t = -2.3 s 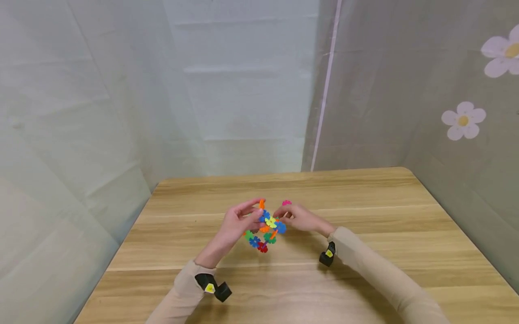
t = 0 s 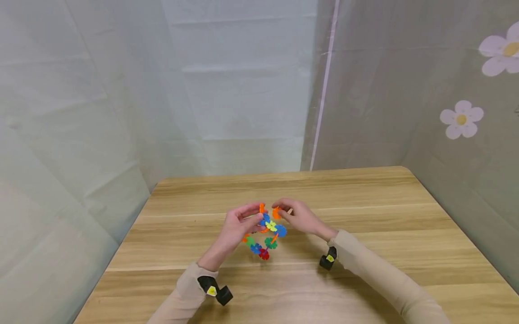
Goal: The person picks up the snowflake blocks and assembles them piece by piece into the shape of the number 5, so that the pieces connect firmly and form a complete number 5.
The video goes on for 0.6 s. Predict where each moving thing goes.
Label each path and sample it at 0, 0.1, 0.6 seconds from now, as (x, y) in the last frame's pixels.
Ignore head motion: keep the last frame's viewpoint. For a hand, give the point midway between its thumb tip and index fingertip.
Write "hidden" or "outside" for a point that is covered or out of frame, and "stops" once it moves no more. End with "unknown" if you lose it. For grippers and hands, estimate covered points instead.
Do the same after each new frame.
right hand: (266, 211) (266, 209) (264, 199)

